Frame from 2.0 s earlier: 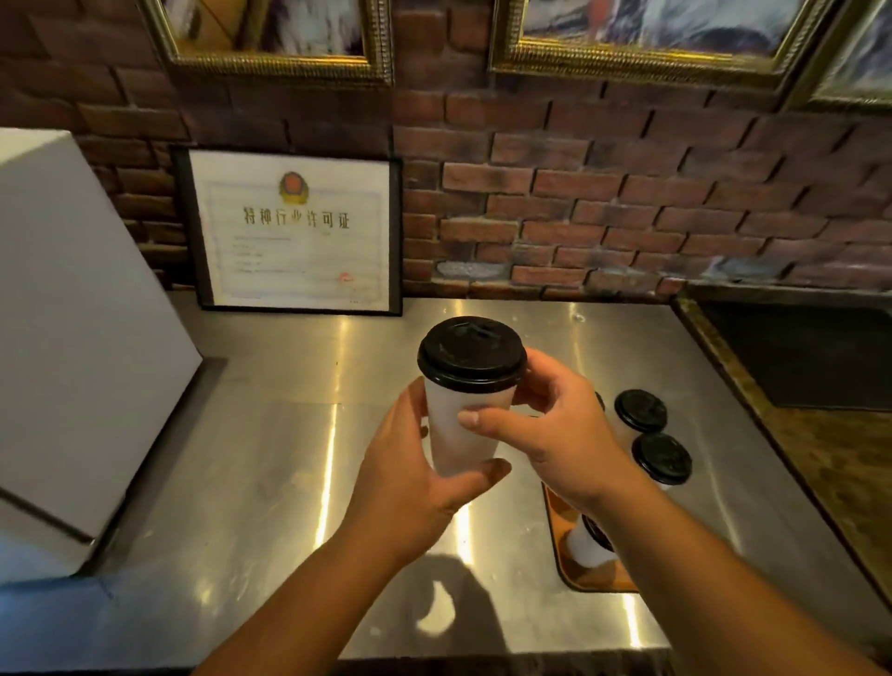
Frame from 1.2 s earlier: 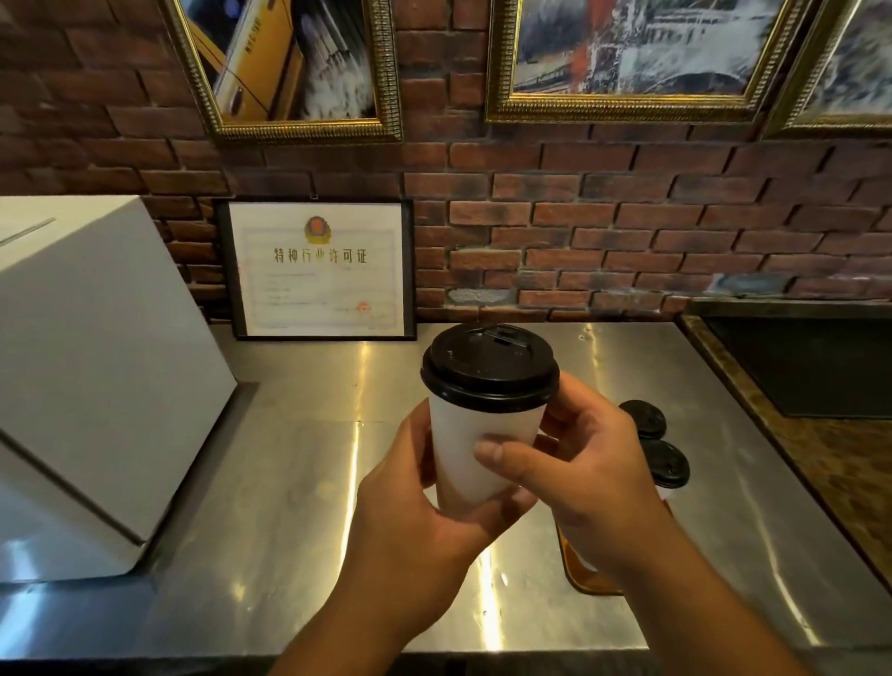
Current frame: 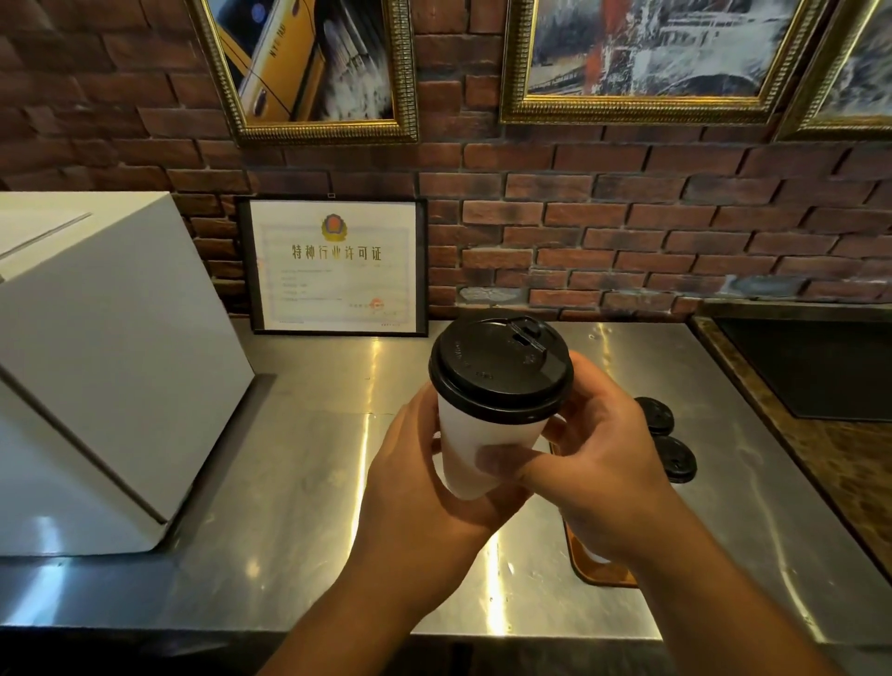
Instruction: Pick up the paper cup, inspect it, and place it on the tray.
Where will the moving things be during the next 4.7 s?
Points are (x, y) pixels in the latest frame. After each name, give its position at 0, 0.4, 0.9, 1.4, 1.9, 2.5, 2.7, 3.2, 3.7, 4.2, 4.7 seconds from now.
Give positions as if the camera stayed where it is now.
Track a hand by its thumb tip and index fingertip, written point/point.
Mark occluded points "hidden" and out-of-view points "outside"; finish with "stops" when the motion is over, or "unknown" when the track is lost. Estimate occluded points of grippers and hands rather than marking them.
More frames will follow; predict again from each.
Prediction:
white paper cup with black lid: (495, 407) (497, 405) (494, 401) (487, 393) (486, 390) (486, 391) (488, 391) (492, 392) stops
left hand: (540, 480)/(474, 378) (528, 485)/(477, 393) (502, 468)/(464, 397) (527, 459)/(470, 386) (527, 459)/(468, 367) (530, 478)/(468, 370) (526, 484)/(467, 375) (527, 492)/(474, 377) (535, 486)/(469, 367) (545, 495)/(464, 362) (546, 491)/(457, 366)
right hand: (476, 467)/(509, 356) (465, 467)/(506, 360) (473, 470)/(505, 350) (467, 457)/(500, 344) (465, 455)/(497, 348) (475, 460)/(505, 343) (474, 453)/(504, 338) (475, 454)/(510, 347) (469, 443)/(517, 341) (478, 449)/(524, 339) (487, 437)/(527, 340)

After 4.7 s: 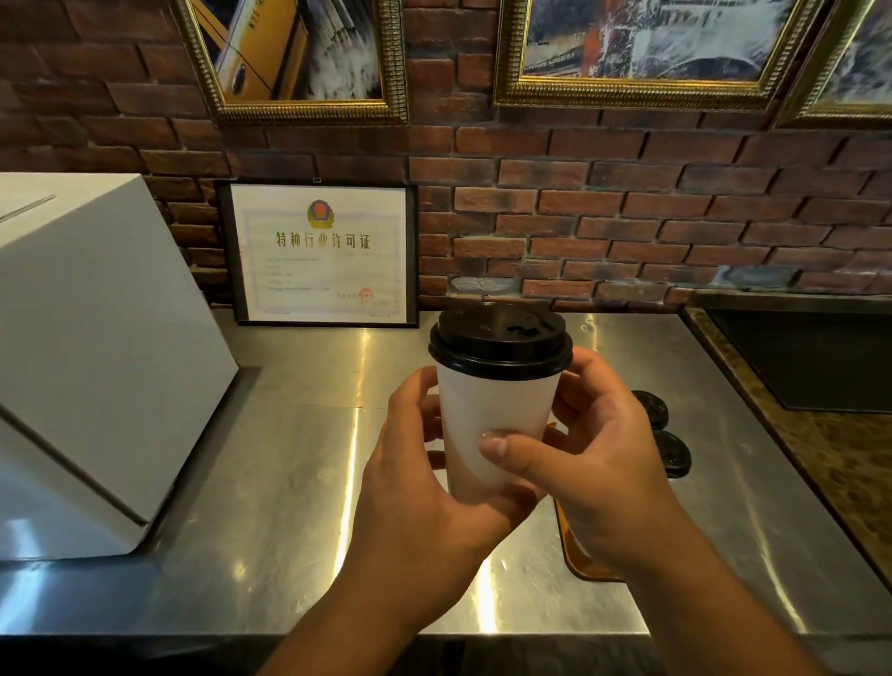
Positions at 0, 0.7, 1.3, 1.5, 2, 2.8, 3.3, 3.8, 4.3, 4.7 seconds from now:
white paper cup with black lid: (498, 397) (505, 395) (511, 386) (516, 383) (513, 377) (515, 379) (513, 380) (507, 375) (509, 369) (516, 374)
left hand: (550, 506)/(453, 369) (561, 493)/(462, 368) (572, 485)/(475, 358) (577, 481)/(474, 350) (571, 478)/(477, 346) (572, 473)/(474, 350) (570, 478)/(478, 359) (557, 468)/(475, 353) (562, 472)/(492, 360) (557, 470)/(494, 362)
right hand: (486, 448)/(530, 341) (487, 432)/(532, 330) (490, 432)/(542, 326) (504, 425)/(541, 326) (506, 410)/(542, 316) (502, 422)/(554, 319) (499, 434)/(548, 326) (489, 444)/(540, 331) (477, 454)/(538, 327) (480, 458)/(541, 329)

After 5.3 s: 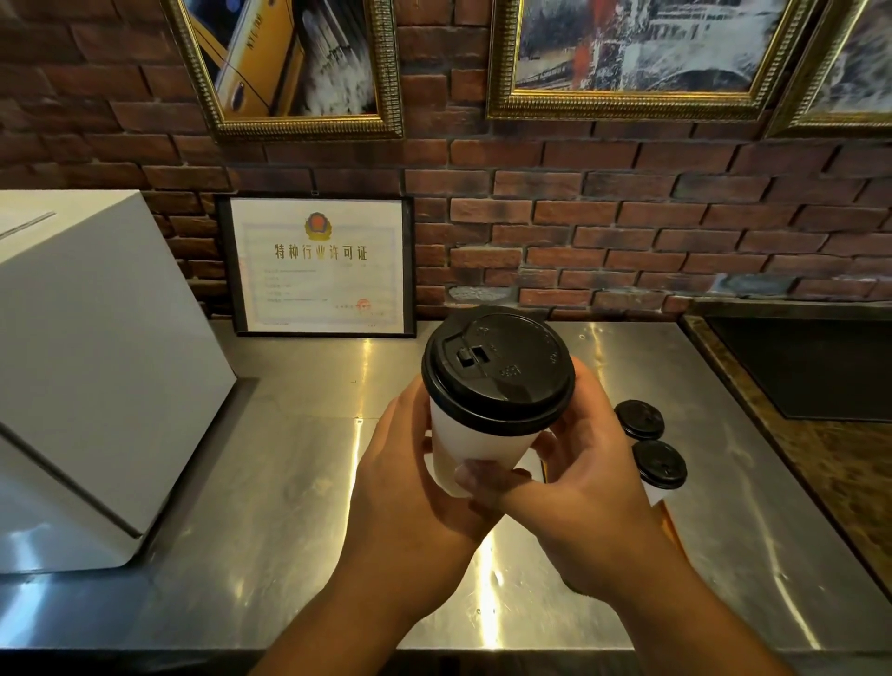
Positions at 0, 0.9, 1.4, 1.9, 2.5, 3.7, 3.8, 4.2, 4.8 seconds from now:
left hand: (530, 486)/(469, 384) (544, 508)/(469, 383) (536, 501)/(468, 382) (553, 512)/(459, 371) (566, 518)/(465, 365) (556, 506)/(459, 369) (557, 512)/(464, 374) (562, 516)/(468, 380) (557, 514)/(468, 381)
right hand: (451, 480)/(510, 350) (457, 502)/(508, 367) (465, 502)/(510, 372) (464, 493)/(521, 364) (468, 485)/(535, 367) (483, 480)/(525, 360) (483, 480)/(529, 362) (485, 472)/(525, 353) (495, 465)/(536, 352)

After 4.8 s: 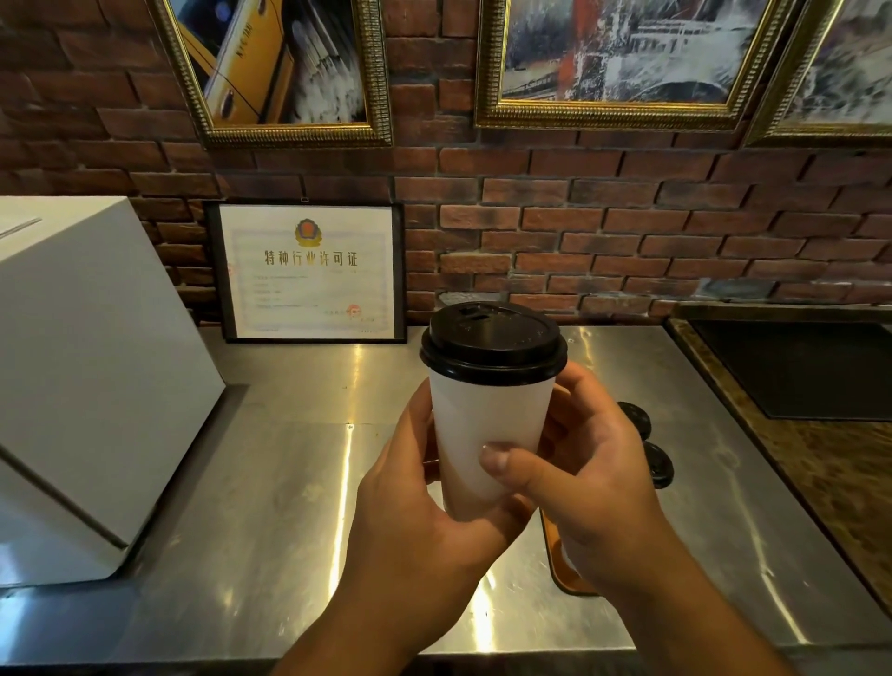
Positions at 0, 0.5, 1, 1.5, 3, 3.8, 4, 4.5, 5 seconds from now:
left hand: (543, 509)/(456, 381) (540, 500)/(459, 378) (539, 492)/(456, 370) (536, 492)/(450, 362) (539, 485)/(458, 374) (540, 497)/(459, 381) (539, 496)/(462, 380) (538, 498)/(462, 375) (540, 503)/(472, 375)
right hand: (483, 462)/(522, 352) (473, 462)/(508, 358) (467, 449)/(515, 346) (459, 439)/(506, 347) (471, 444)/(516, 346) (479, 464)/(511, 353) (474, 464)/(510, 351) (481, 473)/(518, 357) (466, 473)/(507, 361)

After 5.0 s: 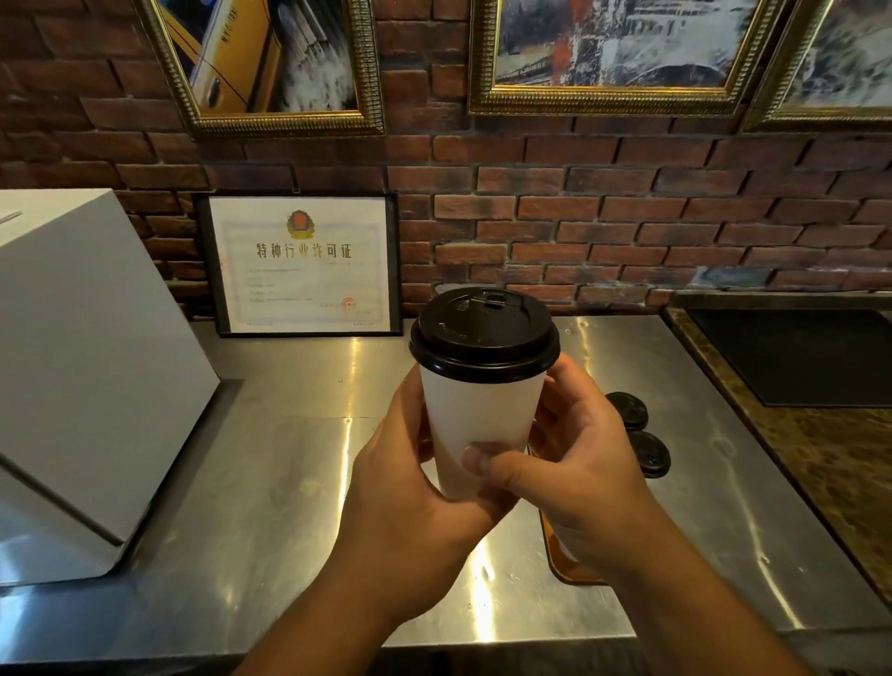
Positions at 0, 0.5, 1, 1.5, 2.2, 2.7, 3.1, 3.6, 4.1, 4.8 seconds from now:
white paper cup with black lid: (482, 390) (476, 387) (468, 389) (465, 404) (468, 398) (468, 402) (479, 415) (468, 402) (462, 404) (470, 411)
left hand: (534, 498)/(465, 368) (522, 482)/(453, 362) (514, 472)/(443, 363) (503, 464)/(441, 374) (518, 485)/(448, 374) (515, 505)/(445, 382) (517, 509)/(464, 389) (516, 495)/(454, 377) (501, 489)/(435, 374) (503, 492)/(442, 385)
right hand: (460, 468)/(501, 353) (455, 463)/(498, 353) (466, 447)/(497, 348) (463, 453)/(495, 359) (519, 367)/(489, 326) (519, 315)/(469, 315) (538, 313)/(450, 348) (515, 341)/(493, 310) (454, 404)/(503, 314) (462, 415)/(515, 314)

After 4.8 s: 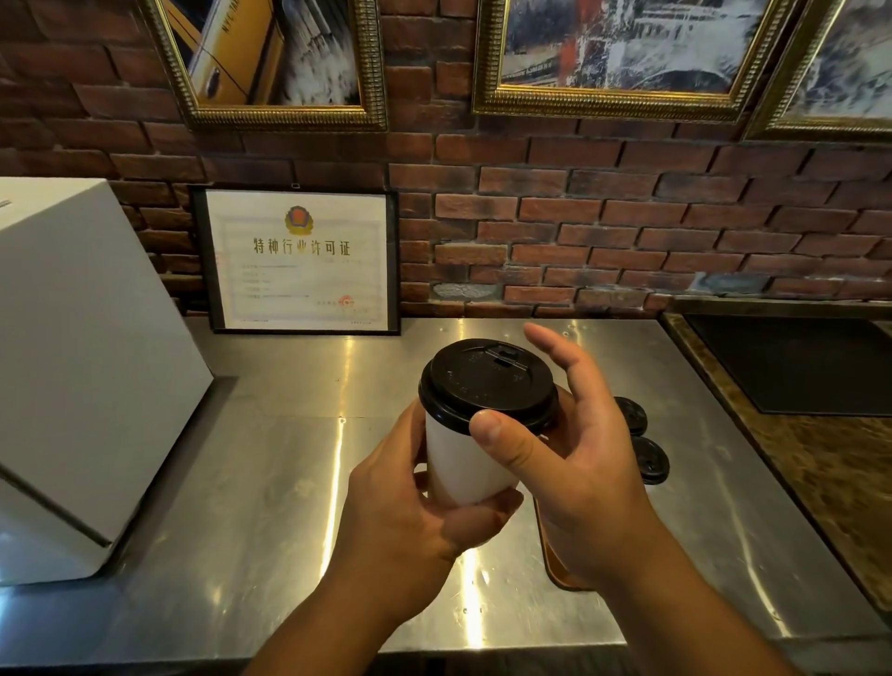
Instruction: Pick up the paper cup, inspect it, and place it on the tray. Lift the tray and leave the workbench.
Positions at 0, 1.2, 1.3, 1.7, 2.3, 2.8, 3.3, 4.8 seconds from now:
white paper cup with black lid: (482, 421) (529, 414) (544, 417) (592, 409) (687, 423) (706, 495) (662, 524) (648, 538)
orange-brown rectangular tray: (559, 563) (559, 563) (559, 563) (559, 563) (559, 563) (559, 563) (559, 563) (676, 451)
left hand: (515, 506)/(451, 392) (524, 437)/(489, 392) (574, 469)/(513, 391) (631, 476)/(562, 384) (633, 506)/(570, 406) (487, 578)/(450, 534) (511, 585)/(453, 516) (536, 467)/(529, 457)
right hand: (476, 427)/(529, 321) (510, 460)/(533, 367) (522, 474)/(546, 377) (578, 462)/(594, 376) (685, 458)/(681, 388) (695, 530)/(700, 471) (650, 551)/(659, 502) (616, 586)/(618, 590)

